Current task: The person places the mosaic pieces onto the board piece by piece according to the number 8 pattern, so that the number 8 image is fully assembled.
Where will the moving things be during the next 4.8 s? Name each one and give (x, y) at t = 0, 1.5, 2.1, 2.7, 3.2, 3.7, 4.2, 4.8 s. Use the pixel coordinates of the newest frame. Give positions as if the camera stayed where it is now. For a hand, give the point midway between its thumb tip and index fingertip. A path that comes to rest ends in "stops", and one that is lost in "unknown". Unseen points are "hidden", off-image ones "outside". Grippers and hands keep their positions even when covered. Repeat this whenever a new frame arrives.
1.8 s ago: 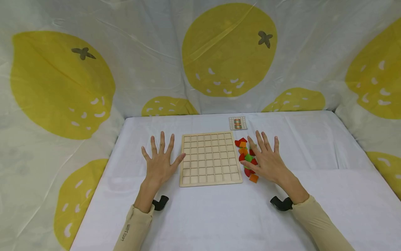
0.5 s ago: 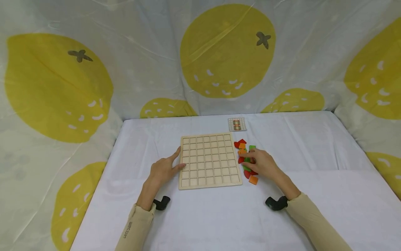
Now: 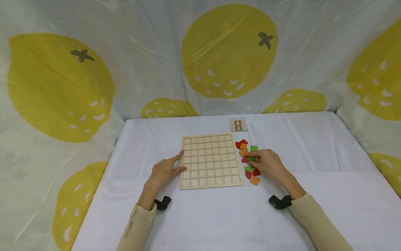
red quarter-circle mosaic piece: (244, 160) (243, 162) (234, 154) (220, 146) (218, 145) stops
right hand: (242, 161) (241, 164) (232, 156) (216, 146) (214, 146) (213, 145) (211, 146) (227, 145)

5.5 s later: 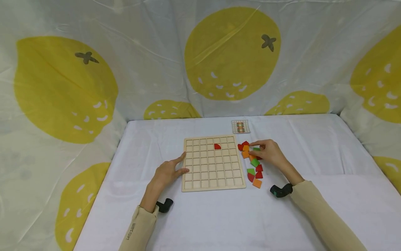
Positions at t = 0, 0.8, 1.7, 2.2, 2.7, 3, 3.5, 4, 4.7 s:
orange square mosaic piece: (246, 154) (245, 155) (245, 149) (246, 150) (246, 149) (239, 150) (221, 149) (215, 148) (211, 147)
right hand: (246, 150) (242, 155) (241, 150) (244, 150) (244, 151) (235, 151) (217, 149) (211, 148) (208, 146)

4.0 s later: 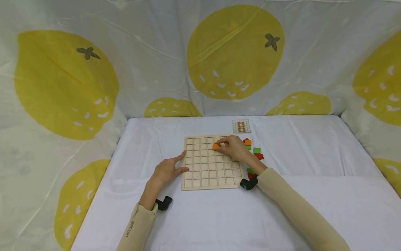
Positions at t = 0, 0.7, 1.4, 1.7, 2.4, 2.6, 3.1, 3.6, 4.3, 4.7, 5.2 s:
red quarter-circle mosaic piece: (241, 144) (241, 144) (241, 144) (241, 144) (241, 144) (241, 144) (241, 144) (242, 147) (243, 149) (238, 145) (217, 145)
right hand: (211, 147) (209, 145) (208, 145) (211, 145) (240, 147) (241, 147) (238, 146) (240, 150) (241, 150) (235, 146) (215, 145)

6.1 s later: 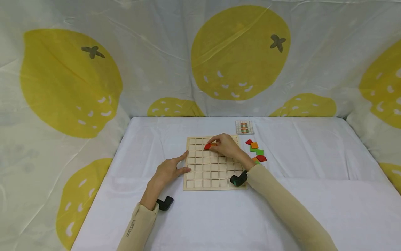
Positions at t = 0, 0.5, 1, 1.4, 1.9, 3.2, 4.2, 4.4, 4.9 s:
green square mosaic piece: (253, 149) (253, 149) (253, 149) (253, 149) hidden (253, 149) (243, 151) (234, 151) (225, 152)
right hand: (204, 146) (203, 146) (203, 147) (213, 146) (239, 148) (252, 150) (240, 151) (231, 152) (222, 152)

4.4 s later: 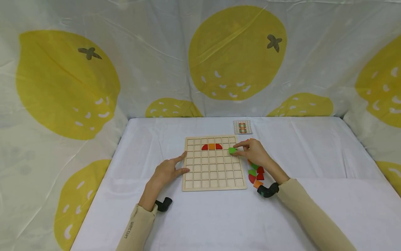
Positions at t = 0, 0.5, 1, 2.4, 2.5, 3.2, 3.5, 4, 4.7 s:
green square mosaic piece: (232, 151) (223, 152) (222, 152) stops
right hand: (230, 152) (220, 152) (219, 152) (236, 152) (242, 152) (255, 161) (255, 160) (254, 158) (255, 162)

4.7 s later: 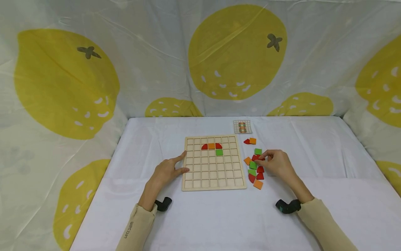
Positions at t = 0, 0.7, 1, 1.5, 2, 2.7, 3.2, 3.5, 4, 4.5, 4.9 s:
red quarter-circle mosaic piece: (255, 158) (254, 159) (254, 160) (255, 157) (232, 160) (222, 159) stops
right hand: (255, 161) (252, 162) (251, 163) (251, 160) (227, 162) (217, 160) (215, 160) (214, 160) (225, 158) (250, 156) (256, 151)

